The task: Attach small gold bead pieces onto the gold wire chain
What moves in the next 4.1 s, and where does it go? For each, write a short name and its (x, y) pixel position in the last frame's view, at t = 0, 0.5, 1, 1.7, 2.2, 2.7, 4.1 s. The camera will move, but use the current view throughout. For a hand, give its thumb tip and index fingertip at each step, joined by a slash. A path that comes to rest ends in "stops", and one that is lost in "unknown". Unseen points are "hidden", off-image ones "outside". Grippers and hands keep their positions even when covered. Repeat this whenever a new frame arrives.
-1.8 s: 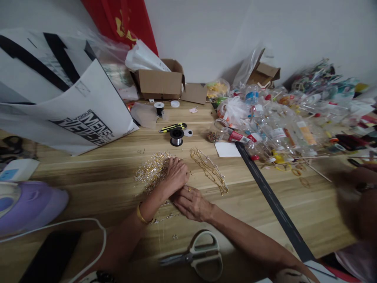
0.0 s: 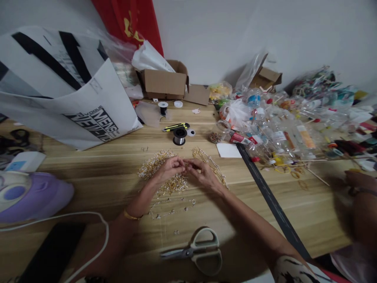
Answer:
gold beaded wire chain: (184, 167) (185, 167) (186, 167) (180, 177) (181, 180) (185, 176) (187, 177)
left hand: (189, 170)/(183, 167) (187, 170)/(183, 167) (184, 170)/(184, 169) (184, 173)/(182, 177) (185, 175)/(183, 181) (185, 179)/(184, 177) (185, 176)/(185, 177)
right hand: (187, 168)/(183, 162) (188, 164)/(187, 167) (190, 158)/(191, 161) (182, 172)/(180, 172) (184, 175)/(180, 178) (187, 169)/(186, 173) (187, 167)/(188, 170)

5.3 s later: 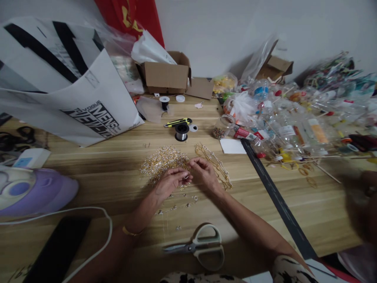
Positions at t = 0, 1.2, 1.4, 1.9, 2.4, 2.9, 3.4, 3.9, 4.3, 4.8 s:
gold beaded wire chain: (188, 174) (192, 175) (190, 176) (192, 179) (195, 181) (196, 190) (189, 194) (175, 201) (173, 200) (165, 196)
left hand: (188, 174)/(188, 174) (191, 176)/(193, 176) (191, 174)/(192, 176) (193, 181)/(192, 183) (196, 183)/(195, 186) (197, 189)/(198, 190) (186, 189)/(188, 192) (173, 189)/(175, 193) (169, 189)/(171, 193) (162, 181)/(163, 183)
right hand: (191, 163)/(190, 166) (191, 163)/(191, 166) (191, 163)/(191, 166) (194, 168)/(193, 172) (196, 170)/(195, 175) (195, 187)/(196, 187) (188, 188)/(190, 191) (176, 190)/(177, 192) (176, 189)/(173, 191) (178, 190)/(173, 190)

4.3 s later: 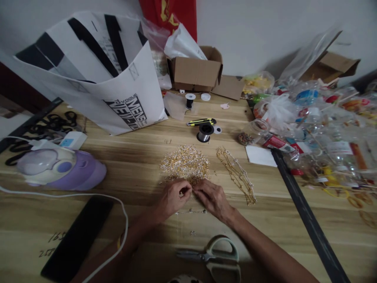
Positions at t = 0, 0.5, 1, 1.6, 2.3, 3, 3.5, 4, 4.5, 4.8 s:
gold beaded wire chain: (191, 204) (184, 197) (182, 200) (183, 200) (188, 201) (193, 203) stops
left hand: (188, 191)/(190, 195) (182, 181)/(184, 184) (167, 173)/(169, 175) (169, 173)/(170, 176) (192, 185)/(189, 187) (198, 188)/(193, 191) stops
right hand: (196, 193)/(193, 194) (198, 193)/(193, 192) (198, 194)/(194, 194) (197, 194)/(194, 194) (201, 195)/(199, 197) stops

